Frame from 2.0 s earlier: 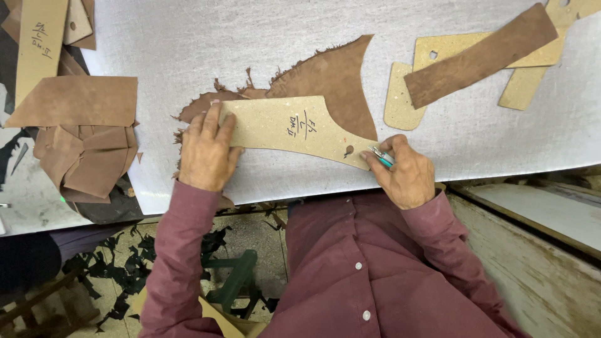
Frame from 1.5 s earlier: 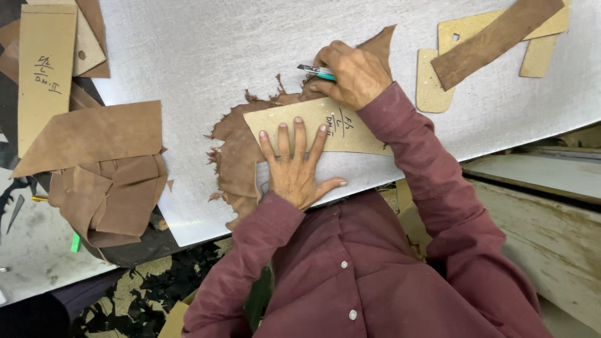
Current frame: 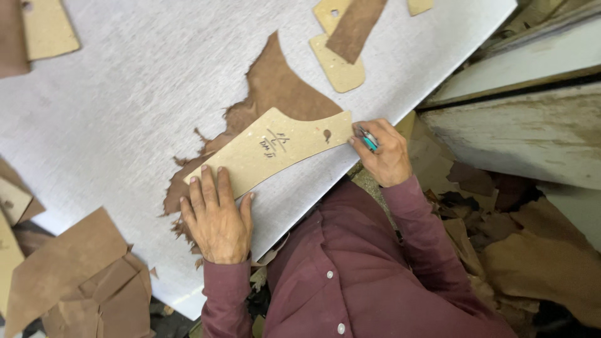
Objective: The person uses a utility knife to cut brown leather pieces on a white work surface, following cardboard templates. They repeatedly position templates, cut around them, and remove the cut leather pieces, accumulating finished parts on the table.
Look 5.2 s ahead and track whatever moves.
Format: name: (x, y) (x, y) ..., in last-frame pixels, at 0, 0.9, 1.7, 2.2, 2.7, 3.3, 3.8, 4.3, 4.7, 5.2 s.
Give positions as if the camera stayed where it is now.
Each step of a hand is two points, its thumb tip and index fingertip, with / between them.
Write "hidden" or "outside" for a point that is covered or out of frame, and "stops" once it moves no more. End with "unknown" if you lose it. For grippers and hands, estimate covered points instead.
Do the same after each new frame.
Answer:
teal utility knife: (368, 141) (372, 142) (361, 144) (350, 141) (341, 141) (329, 145) (384, 135) (388, 169) (368, 180) (328, 181)
left hand: (254, 194)/(224, 167) (233, 206)/(203, 176) (224, 207)/(196, 180) (225, 197)/(191, 176) (213, 190)/(178, 169) (208, 190)/(174, 169) (223, 201)/(185, 179) (221, 229)/(215, 208) (215, 222)/(209, 208) (224, 198)/(211, 172)
right hand: (354, 137)/(358, 124) (350, 140)/(352, 125) (344, 140)/(345, 127) (337, 138)/(339, 125) (331, 140)/(333, 126) (328, 148)/(331, 128) (373, 140)/(374, 122) (378, 168)/(380, 152) (361, 179)/(362, 164) (327, 183)/(322, 173)

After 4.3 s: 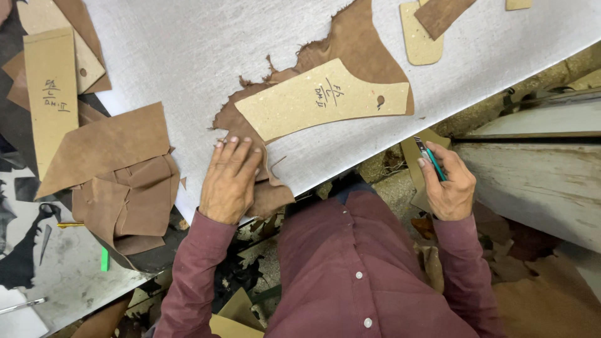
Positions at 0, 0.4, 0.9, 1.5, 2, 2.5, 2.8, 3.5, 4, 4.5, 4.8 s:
teal utility knife: (433, 161) (411, 165) (373, 152) (335, 136) (473, 125) (411, 97) (404, 99) (345, 69) (397, 68) (452, 68) (303, 97)
left hand: (252, 170)/(254, 149) (254, 156)/(254, 141) (266, 140)/(263, 111) (265, 113)/(294, 94) (247, 124)/(282, 102) (326, 125)/(354, 103) (333, 123)/(365, 103) (326, 128)/(341, 97) (317, 134)/(335, 103) (313, 136)/(331, 104) (342, 177)/(318, 122)
right hand: (423, 159)/(431, 143) (404, 163)/(411, 148) (370, 155)/(371, 142) (284, 155)/(269, 141) (414, 123)/(403, 115) (409, 114)/(417, 100) (405, 125)/(409, 105) (352, 82)/(350, 65) (377, 109)/(367, 91) (460, 79)/(456, 66) (320, 100)/(309, 88)

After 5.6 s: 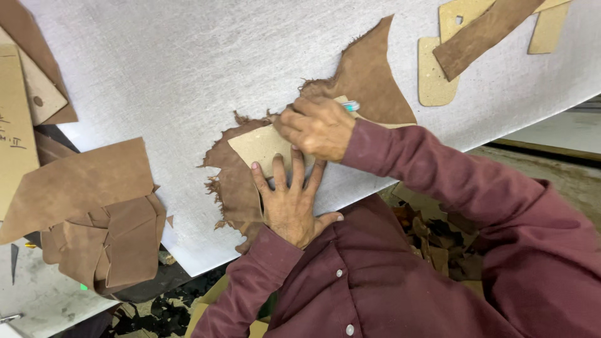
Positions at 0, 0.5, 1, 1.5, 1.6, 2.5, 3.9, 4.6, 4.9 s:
teal utility knife: (347, 107) (381, 96) (337, 144) (297, 187) (287, 197) (372, 112) (476, 90) (504, 9) (466, 100)
curved labelled cardboard template: (279, 146) (279, 146) (279, 146) (279, 146) (279, 146) (326, 92) (443, 51) (433, 56) (443, 52)
curved brown leather piece: (350, 84) (350, 84) (350, 84) (350, 84) (350, 84) (350, 84) (256, 139) (279, 131) (264, 146)
long ragged leather offcut: hidden hidden hidden hidden hidden (256, 167) (155, 184) stops
small triangular leather offcut: hidden hidden hidden hidden hidden hidden (314, 94) (476, 17) (342, 125)
left hand: (339, 220)/(320, 158) (328, 207)/(315, 146) (299, 116)/(326, 103) (295, 122)/(330, 105) (297, 120)/(330, 103) (251, 145)/(245, 138) (215, 151)/(194, 143) (228, 132)/(217, 121) (213, 152)/(195, 146)
right hand: (297, 126)/(282, 117) (392, 104)/(389, 94) (254, 171)/(251, 155) (268, 182)/(257, 158) (301, 210)/(289, 187) (349, 127)/(363, 96) (450, 78)/(467, 72) outside (427, 96)/(465, 73)

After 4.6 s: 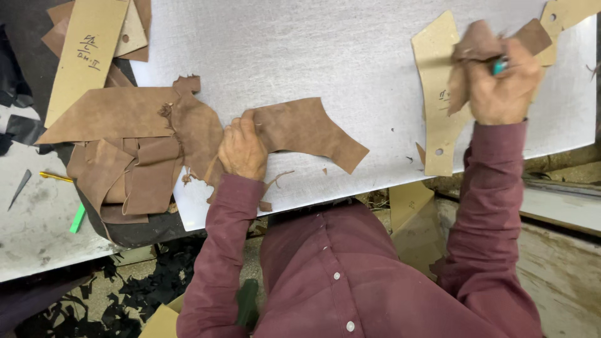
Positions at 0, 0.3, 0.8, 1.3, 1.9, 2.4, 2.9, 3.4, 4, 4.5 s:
teal utility knife: (499, 66) (463, 139) (481, 149) (363, 150) (325, 193) (368, 117) (381, 150) (481, 159) (402, 169) (399, 180)
curved labelled cardboard template: (439, 94) (448, 95) (446, 84) (288, 143) (191, 45) stops
curved brown leather piece: (299, 129) (283, 138) (285, 136) (280, 148) (154, 30) stops
long ragged leather offcut: (199, 136) (199, 136) (199, 136) (199, 136) (199, 136) (260, 115) (374, 61) (374, 64) (322, 108) (325, 114)
small triangular leather offcut: (474, 52) (356, 122) (356, 122) (356, 122) (356, 122) (356, 122) (369, 125) (434, 122) (392, 125) (368, 140)
left hand: (254, 121)/(249, 107) (238, 131)/(225, 121) (229, 133)/(240, 128) (224, 141)/(229, 126) (206, 176)/(197, 148) (209, 173)/(198, 154) (314, 118)/(299, 102) (321, 116)/(314, 108) (264, 156)/(266, 142) (265, 170)/(267, 159)
right hand: (469, 49)/(463, 52) (431, 130)/(464, 116) (443, 144)/(444, 138) (343, 151)/(343, 137) (303, 183)/(308, 167) (346, 116)/(345, 114) (364, 147)/(386, 134) (464, 134)/(469, 141) (390, 148)/(396, 155) (382, 162)/(386, 162)

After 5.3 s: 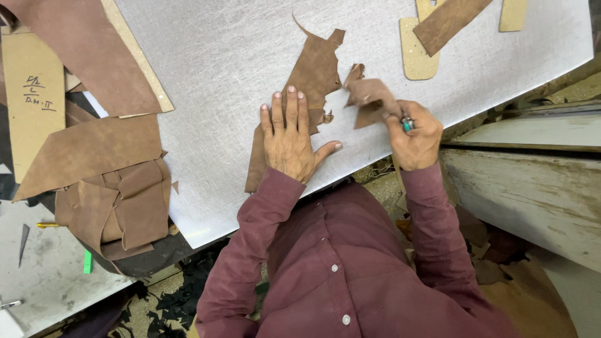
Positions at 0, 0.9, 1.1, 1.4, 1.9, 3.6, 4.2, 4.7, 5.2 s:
teal utility knife: (407, 123) (412, 177) (462, 89) (470, 8) (380, 62) outside (452, 131) (433, 223) (396, 286)
small triangular leather offcut: (371, 99) (362, 184) hidden hidden hidden hidden hidden hidden hidden
brown leather strip: (451, 19) (451, 19) (451, 19) outside (110, 179) hidden (96, 180) (96, 180) hidden
small rounded cardboard template: (418, 54) (418, 54) (418, 54) (418, 54) (420, 42) outside hidden hidden hidden
long rectangular cardboard template: (430, 7) (430, 7) (430, 7) (430, 7) (430, 7) outside hidden hidden hidden
left hand: (341, 147)/(298, 98) (328, 198)/(318, 175) (374, 219)/(380, 192) (359, 183)/(356, 165) (160, 178)/(123, 168) unknown
right hand: (387, 107)/(390, 105) (397, 173)/(400, 164) (444, 72)/(460, 66) outside/(462, 5) (369, 64)/(387, 33) outside (440, 133)/(424, 119) (437, 196)/(432, 187) (407, 271)/(401, 273)

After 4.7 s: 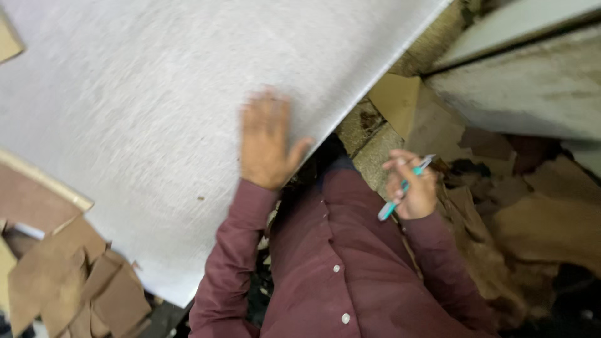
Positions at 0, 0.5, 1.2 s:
teal utility knife: (405, 187) (405, 254) (432, 270)
left hand: (317, 143)/(292, 102) (352, 234)/(366, 224) outside
right hand: (398, 157)/(390, 150) (408, 236)/(405, 239) (436, 250)/(426, 253)

